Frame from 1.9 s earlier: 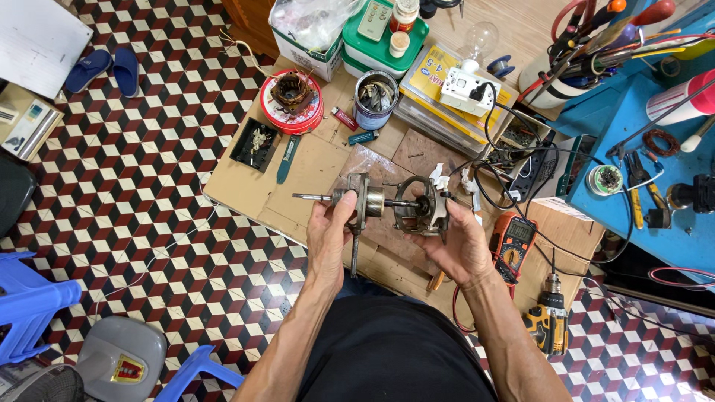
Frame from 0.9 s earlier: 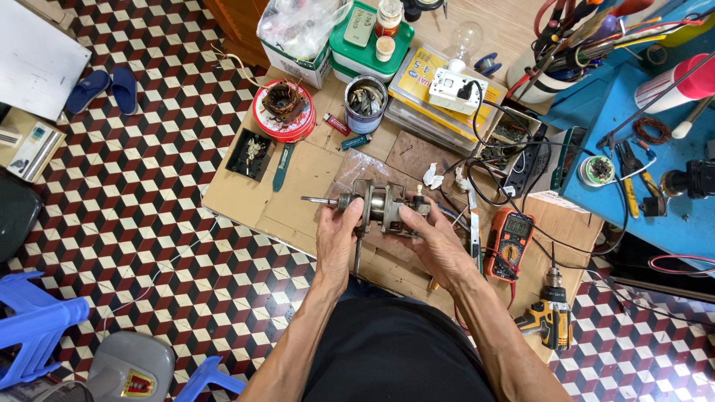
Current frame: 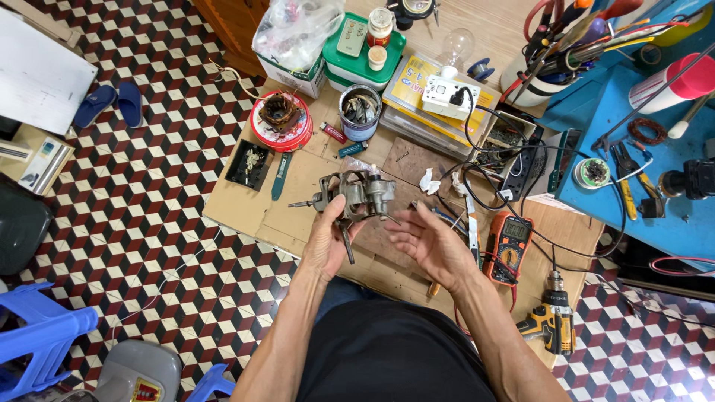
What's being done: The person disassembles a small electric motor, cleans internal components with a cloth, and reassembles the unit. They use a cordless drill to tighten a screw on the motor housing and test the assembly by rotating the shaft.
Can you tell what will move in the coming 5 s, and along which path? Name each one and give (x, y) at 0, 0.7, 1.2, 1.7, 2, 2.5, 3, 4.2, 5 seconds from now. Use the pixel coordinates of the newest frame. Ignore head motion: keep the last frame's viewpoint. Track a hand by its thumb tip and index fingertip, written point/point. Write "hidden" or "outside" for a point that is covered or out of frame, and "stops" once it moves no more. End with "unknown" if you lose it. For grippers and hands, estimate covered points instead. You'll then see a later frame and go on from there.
motor front housing with rotor and shaft: (333, 198) (332, 195) (334, 198) (339, 203) (327, 203) (338, 211) (338, 223) (347, 215) (354, 210)
motor rear housing with gearbox: (366, 194) (370, 188) (373, 198) (383, 209) (362, 205) (378, 223) (377, 243) (385, 230) (390, 220)
small metal screw: hidden (392, 213) (411, 211) (430, 192) (441, 184) (456, 180) (417, 202) (378, 206) (389, 200)
left hand: (340, 201)/(344, 189) (348, 197)/(346, 186) (349, 206)/(344, 189) (359, 219)/(353, 198) (335, 213)/(335, 189) (350, 237)/(350, 201) (341, 259)/(355, 205) (361, 245)/(363, 213) (375, 237)/(370, 204)
right hand: (421, 203)/(396, 214) (394, 227)/(394, 213) (419, 228)/(408, 196) (442, 203)/(427, 168) (453, 197)/(449, 181) (462, 192)/(459, 178) (425, 211)/(420, 205) (390, 222)/(391, 200) (397, 204)/(395, 198)

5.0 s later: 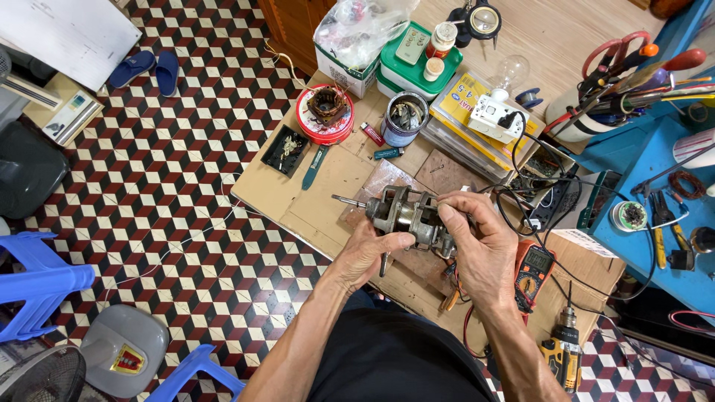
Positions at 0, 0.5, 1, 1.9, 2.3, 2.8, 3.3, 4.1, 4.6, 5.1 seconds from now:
motor front housing with rotor and shaft: (390, 210) (387, 216) (388, 214) (401, 215) (436, 210) (513, 271) (509, 300) (589, 401) (579, 392) (581, 379)
motor rear housing with gearbox: (428, 227) (426, 234) (426, 236) (438, 237) (474, 237) (530, 323) (523, 356) outside outside outside
left hand: (409, 241)/(405, 207) (398, 230)/(398, 198) (394, 222)/(400, 203) (406, 220)/(406, 202) (447, 219)/(444, 195) (526, 283)/(527, 272) (523, 307)/(520, 298) outside/(600, 393) outside/(593, 388) outside/(591, 377)
right hand: (442, 211)/(439, 206) (435, 217)/(432, 210) (435, 222)/(435, 215) (447, 219)/(447, 214) (484, 225)/(483, 211) (577, 326)/(576, 322) (575, 365)/(570, 359) outside outside outside

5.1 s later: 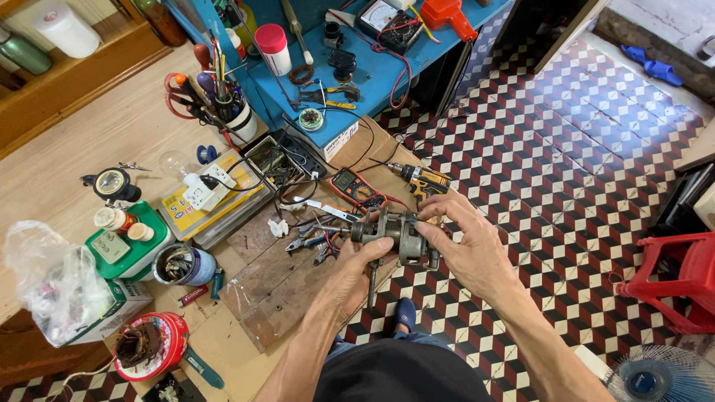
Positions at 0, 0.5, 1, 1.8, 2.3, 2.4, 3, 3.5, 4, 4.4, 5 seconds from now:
motor front housing with rotor and shaft: (374, 233) (371, 232) (362, 228) (354, 240) (347, 246) (344, 249) (339, 248) (341, 250) (331, 264) (326, 263) (326, 259)
motor rear housing with gearbox: (412, 242) (408, 239) (400, 232) (391, 240) (382, 248) (378, 251) (377, 257) (378, 258) (365, 267) stops
left hand: (387, 243)/(382, 217) (383, 240)/(384, 223) (373, 238)/(377, 228) (369, 250)/(362, 222) (364, 267)/(351, 223) (361, 269)/(349, 224) (352, 267)/(347, 227) (353, 269)/(348, 228) (342, 282)/(338, 240) (334, 282)/(333, 242) (332, 276)/(336, 241)
right hand: (421, 228)/(423, 220) (414, 221)/(413, 215) (405, 209)/(407, 205) (388, 216)/(393, 219) (371, 245)/(373, 239) (369, 244)/(371, 240) (361, 249)/(364, 246) (362, 250)/(363, 250) (346, 261)/(348, 257) (344, 263)/(347, 260) (339, 258)/(342, 257)

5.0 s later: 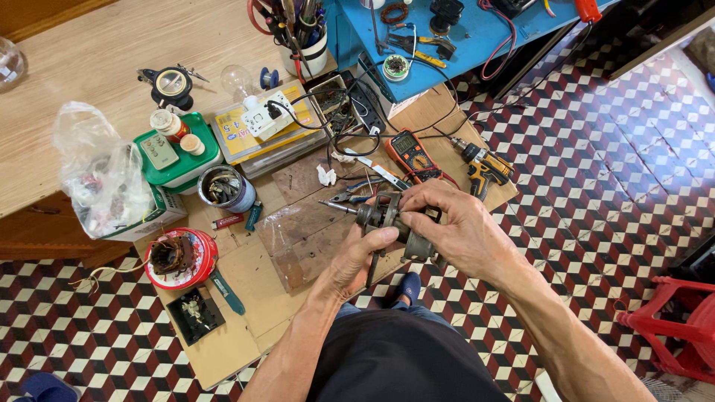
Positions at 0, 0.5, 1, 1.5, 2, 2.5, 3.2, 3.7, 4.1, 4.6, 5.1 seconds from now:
motor front housing with rotor and shaft: (380, 216) (384, 215) (382, 211) (384, 205) (367, 196) (370, 182) (267, 214) (239, 242) stops
motor rear housing with gearbox: (419, 232) (421, 231) (418, 228) (423, 221) (405, 205) (408, 178) (305, 199) (275, 223) stops
yellow and black cordless drill: (485, 170) (485, 170) (485, 170) (485, 170) (480, 182) (499, 172) (478, 164) (439, 171) stops
left hand: (390, 234)/(389, 200) (395, 236)/(394, 195) (391, 230)/(395, 194) (387, 216)/(394, 196) (371, 206)/(371, 194) (378, 188)/(383, 185) (265, 220)/(266, 215) (232, 256)/(239, 231) (235, 255)/(251, 249) stops
right hand: (406, 218)/(405, 218) (409, 213)/(406, 212) (405, 216)/(403, 213) (467, 173)/(457, 167) (478, 193)/(479, 197) (484, 173)/(485, 176) (475, 189)/(448, 174) (434, 203)/(407, 182) (431, 199)/(406, 177) stops

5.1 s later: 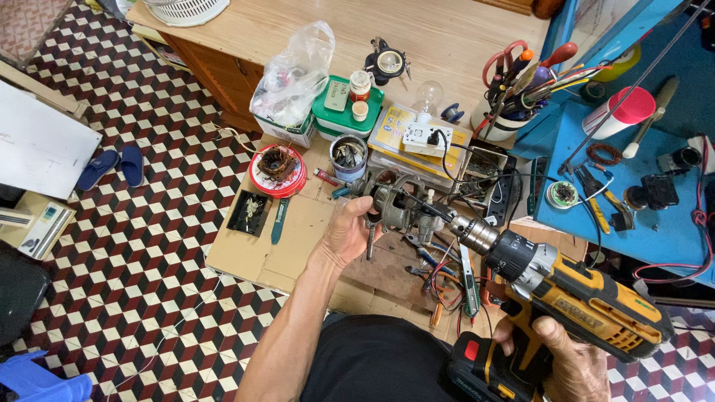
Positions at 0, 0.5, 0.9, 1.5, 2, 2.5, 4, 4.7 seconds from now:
motor front housing with rotor and shaft: (378, 195) (380, 196) (381, 196) (379, 199) (382, 198) (381, 205) (350, 246) (347, 243)
motor rear housing with gearbox: (408, 210) (410, 211) (411, 209) (409, 210) (414, 210) (412, 218) (368, 256) (364, 252)
yellow and black cordless drill: (561, 305) (558, 301) (552, 277) (546, 266) (551, 274) (533, 276) (432, 290) (436, 282)
left hand: (367, 199)/(374, 207) (369, 199)/(377, 206) (376, 192)/(389, 197) (379, 193)/(392, 192) (381, 194)/(387, 193) (378, 202)/(383, 200) (350, 248)/(351, 239) (349, 242)/(350, 235)
right hand: (537, 313)/(528, 279) (538, 310)/(525, 280) (528, 283)/(510, 269) (537, 272)/(512, 261) (534, 284)/(513, 264) (525, 280)/(506, 262) (427, 286)/(416, 285) (433, 276)/(420, 276)

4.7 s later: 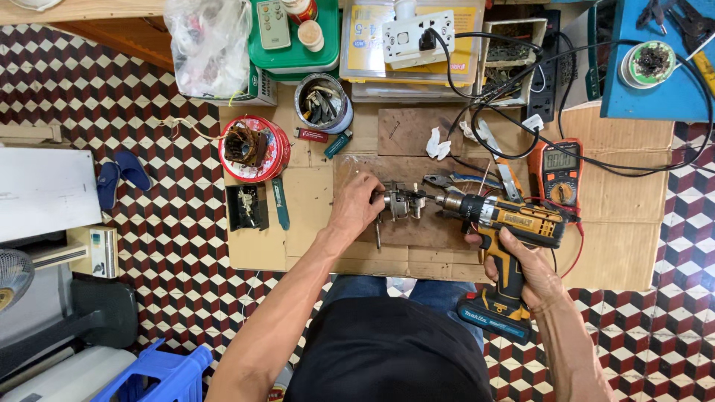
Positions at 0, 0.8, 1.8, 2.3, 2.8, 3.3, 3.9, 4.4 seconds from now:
left hand: (382, 198)/(380, 189) (381, 198)/(378, 190) (381, 199)/(378, 190) (381, 200)/(377, 191) (381, 206)/(380, 191) (384, 213)/(385, 187) (381, 212)/(378, 186) (377, 207)/(373, 199)

